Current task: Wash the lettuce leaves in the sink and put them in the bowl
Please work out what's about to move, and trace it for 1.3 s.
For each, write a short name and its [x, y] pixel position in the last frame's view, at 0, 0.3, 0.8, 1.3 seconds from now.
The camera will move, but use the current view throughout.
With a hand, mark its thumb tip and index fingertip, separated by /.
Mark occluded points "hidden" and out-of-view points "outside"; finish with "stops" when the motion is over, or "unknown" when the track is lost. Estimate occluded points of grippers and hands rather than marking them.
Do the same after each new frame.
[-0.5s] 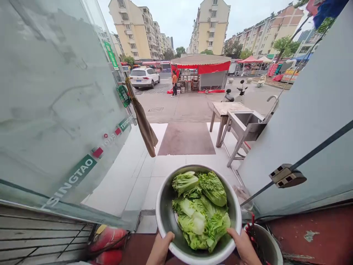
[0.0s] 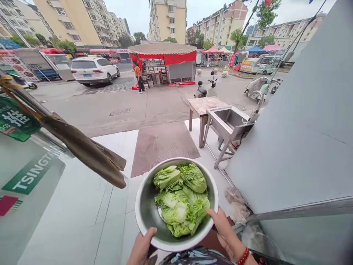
stainless steel bowl: [176, 205] [185, 151] [203, 118] [209, 101]
pile of lettuce leaves: [181, 199] [187, 150] [205, 117] [210, 101]
left hand: [160, 228]/[157, 230] [168, 158]/[167, 158] [191, 119]/[189, 120] [200, 98]/[200, 99]
right hand: [204, 202]/[204, 198] [200, 162]/[202, 162] [212, 123]/[213, 126] [216, 107]/[216, 110]

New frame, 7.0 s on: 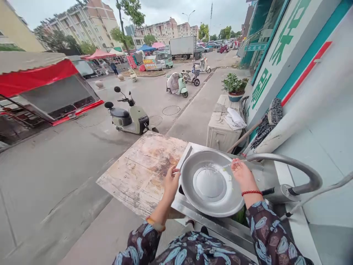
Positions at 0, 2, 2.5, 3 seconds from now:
stainless steel bowl: [212, 183] [211, 175] [212, 177] [217, 185]
left hand: [181, 175]/[177, 169] [222, 161]/[226, 164] [191, 165]/[185, 158] [191, 184]/[191, 177]
right hand: [241, 164]/[238, 164] [220, 165]/[222, 160] [239, 192]/[245, 186] [238, 202]/[238, 200]

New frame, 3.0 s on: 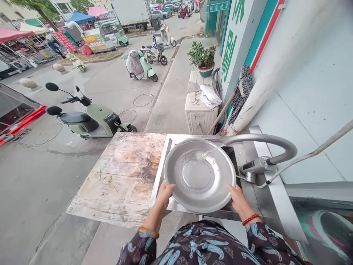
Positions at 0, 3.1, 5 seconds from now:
stainless steel bowl: [200, 175] [191, 160] [205, 164]
left hand: [173, 184]/[173, 175] [172, 179]/[172, 174] [195, 155]/[191, 150]
right hand: [222, 183]/[222, 179] [208, 179]/[211, 177] [215, 187]/[217, 190]

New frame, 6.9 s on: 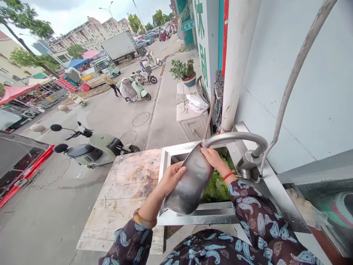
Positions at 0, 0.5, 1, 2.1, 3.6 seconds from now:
stainless steel bowl: [189, 181] [190, 165] [176, 181] [189, 175] [135, 185]
left hand: [187, 167]/[191, 169] [176, 157]/[174, 164] [149, 181]/[152, 180] [165, 198]/[167, 180] [139, 210]/[139, 206]
right hand: [201, 149]/[197, 147] [181, 190]/[174, 176] unknown

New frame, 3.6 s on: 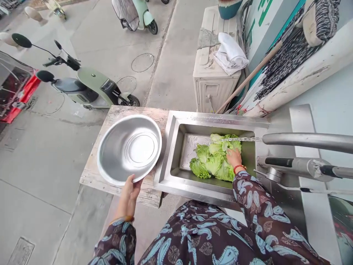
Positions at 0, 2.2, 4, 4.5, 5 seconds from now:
single lettuce leaf: hidden [199, 149] [204, 146] [206, 142] [209, 139]
left hand: [135, 174]/[135, 169] [199, 153]/[196, 151] [207, 151]/[205, 151] [209, 146]/[206, 149] [212, 142]/[209, 146]
right hand: [227, 154]/[226, 151] [222, 142]/[221, 144] [208, 150]/[210, 153] unknown

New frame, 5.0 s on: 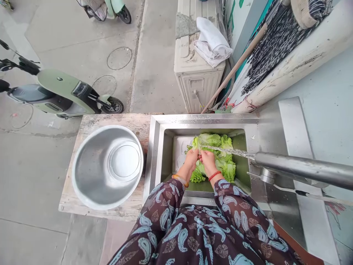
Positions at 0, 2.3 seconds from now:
single lettuce leaf: [198, 145] [187, 159]
left hand: [202, 147]/[199, 152] [181, 160]/[181, 160]

